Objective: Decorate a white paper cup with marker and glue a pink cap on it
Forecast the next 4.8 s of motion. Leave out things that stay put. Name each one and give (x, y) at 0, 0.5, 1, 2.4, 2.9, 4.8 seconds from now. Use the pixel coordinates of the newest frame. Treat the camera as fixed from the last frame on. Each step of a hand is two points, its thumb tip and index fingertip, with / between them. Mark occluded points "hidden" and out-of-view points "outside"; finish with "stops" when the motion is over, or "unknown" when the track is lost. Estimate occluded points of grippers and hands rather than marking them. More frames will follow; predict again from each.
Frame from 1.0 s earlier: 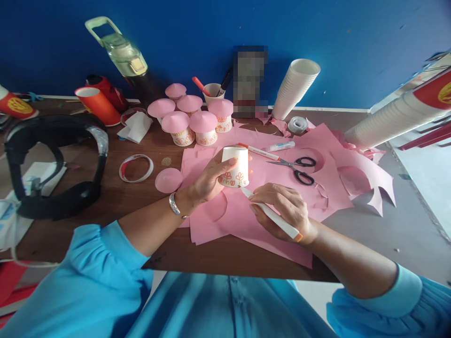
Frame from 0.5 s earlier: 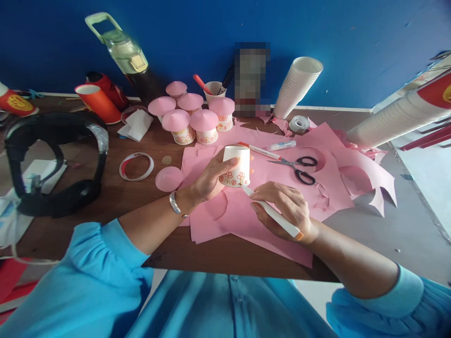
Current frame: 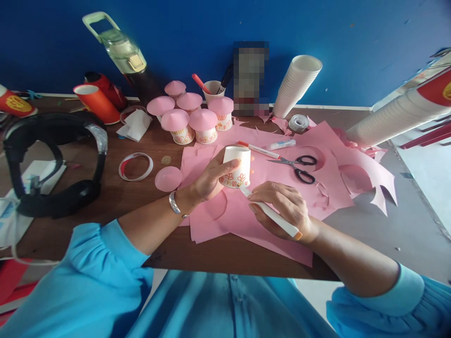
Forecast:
white paper cup with orange flower drawings: (236, 166) (238, 163) (234, 163) (239, 167) (252, 164) (243, 162)
white marker with orange end: (272, 214) (275, 215) (276, 213) (281, 175) (282, 168) (300, 215)
left hand: (244, 158)/(251, 148) (235, 151)/(246, 143) (238, 154)/(245, 154) (231, 151)/(246, 157) (251, 190)/(260, 156) (251, 196)/(252, 183)
right hand: (253, 202)/(250, 203) (257, 202)/(253, 204) (257, 200)/(253, 200) (246, 194)/(263, 161) (257, 181)/(265, 155) (277, 197)/(273, 201)

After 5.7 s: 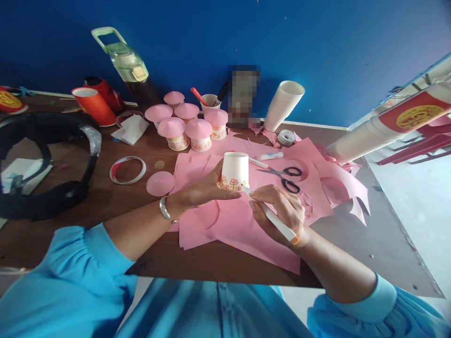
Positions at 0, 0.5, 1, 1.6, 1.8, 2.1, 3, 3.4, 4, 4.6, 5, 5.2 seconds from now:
left hand: (248, 196)/(252, 169) (246, 195)/(248, 169) (247, 194)/(250, 167) (238, 191)/(245, 180) (243, 192)/(245, 189) (244, 192)/(250, 183) (240, 194)/(250, 180) (240, 195)/(240, 190) (244, 196)/(250, 179) (237, 188)/(248, 168) (238, 195)/(238, 193) (241, 193)/(243, 188)
right hand: (255, 199)/(251, 201) (253, 198)/(250, 202) (254, 200)/(251, 204) (254, 199)/(253, 195) (256, 199)/(255, 197) (257, 199)/(255, 202) (255, 198)/(251, 201) (258, 199)/(255, 202) (256, 198)/(256, 191) (260, 198)/(257, 200) (257, 198)/(254, 201) (256, 197)/(253, 200)

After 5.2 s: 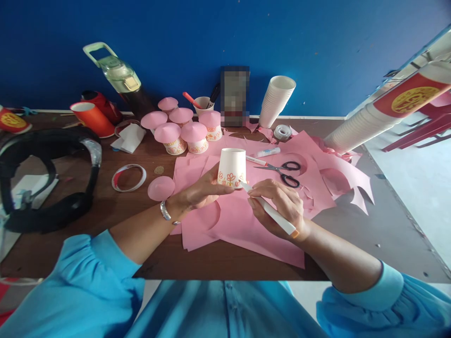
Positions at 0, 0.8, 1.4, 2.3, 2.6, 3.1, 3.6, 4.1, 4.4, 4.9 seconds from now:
white marker with orange end: (269, 209) (273, 213) (270, 205) (269, 209) (268, 208) (268, 210) (274, 201) (271, 206) stops
right hand: (253, 194)/(249, 197) (254, 196)/(251, 200) (253, 193)/(250, 191) (253, 195)/(248, 197) (252, 194)/(247, 196) (251, 195)/(246, 199) (257, 190)/(254, 187) (253, 195)/(249, 193) (252, 196)/(248, 197) (250, 194)/(248, 196)

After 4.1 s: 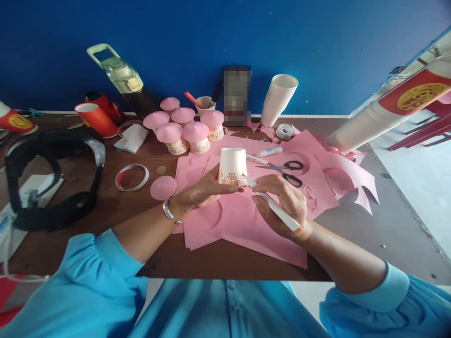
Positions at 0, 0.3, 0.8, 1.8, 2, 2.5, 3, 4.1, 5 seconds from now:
left hand: (243, 192)/(248, 181) (240, 193)/(246, 180) (241, 193)/(245, 183) (237, 180)/(248, 168) (241, 190)/(250, 180) (240, 192)/(247, 177) (240, 193)/(247, 174) (243, 188)/(245, 176) (245, 190)/(252, 181)
right hand: (255, 194)/(251, 192) (255, 195)/(251, 196) (253, 193)/(250, 196) (259, 187)/(257, 183) (255, 190)/(252, 188) (254, 194)/(249, 195) (253, 193)/(250, 195) (253, 194)/(249, 196) (257, 194)/(254, 190)

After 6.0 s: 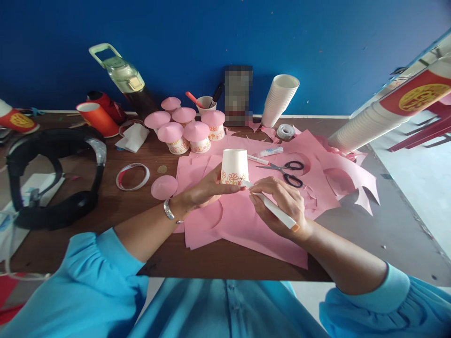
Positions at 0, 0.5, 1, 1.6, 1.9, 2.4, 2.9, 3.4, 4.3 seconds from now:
white marker with orange end: (271, 206) (271, 208) (277, 195) (275, 205) (272, 207) (271, 207) (277, 197) (270, 174) (262, 173)
left hand: (244, 190)/(248, 179) (246, 189)/(248, 179) (240, 183)/(249, 169) (232, 192)/(241, 189) (231, 192)/(240, 189) (229, 195)/(244, 190) (237, 182)/(246, 174) (234, 187)/(249, 171) (243, 187)/(237, 152)
right hand: (254, 193)/(251, 194) (255, 194)/(250, 196) (259, 187)/(258, 181) (257, 195)/(254, 191) (254, 196)/(250, 196) (255, 196)/(249, 194) (261, 192)/(255, 178) (241, 191)/(257, 158) (244, 186)/(252, 159)

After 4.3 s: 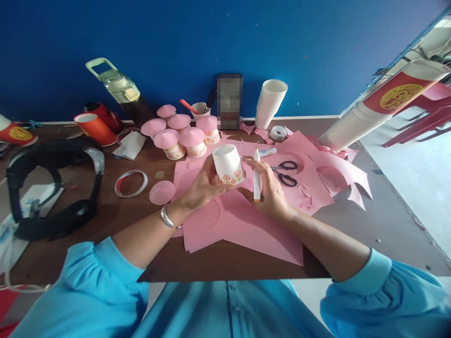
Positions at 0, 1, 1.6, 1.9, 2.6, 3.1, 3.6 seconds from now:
white paper cup with orange flower drawings: (229, 166) (229, 175) (230, 176) (229, 177) (230, 172) (230, 174) (232, 176)
white marker with orange end: (256, 175) (257, 176) (255, 179) (257, 177) (277, 184) (279, 185) (279, 188)
left hand: (238, 188)/(232, 155) (235, 183)/(235, 161) (236, 180)/(239, 168) (237, 197)/(239, 157) (240, 191)/(241, 170) (240, 197)/(240, 166) (244, 198)/(241, 165)
right hand: (240, 187)/(245, 161) (240, 185)/(245, 166) (234, 194)/(241, 169) (236, 191)/(243, 166) (262, 177)/(255, 164) (263, 175)/(262, 173) (260, 179)/(262, 176)

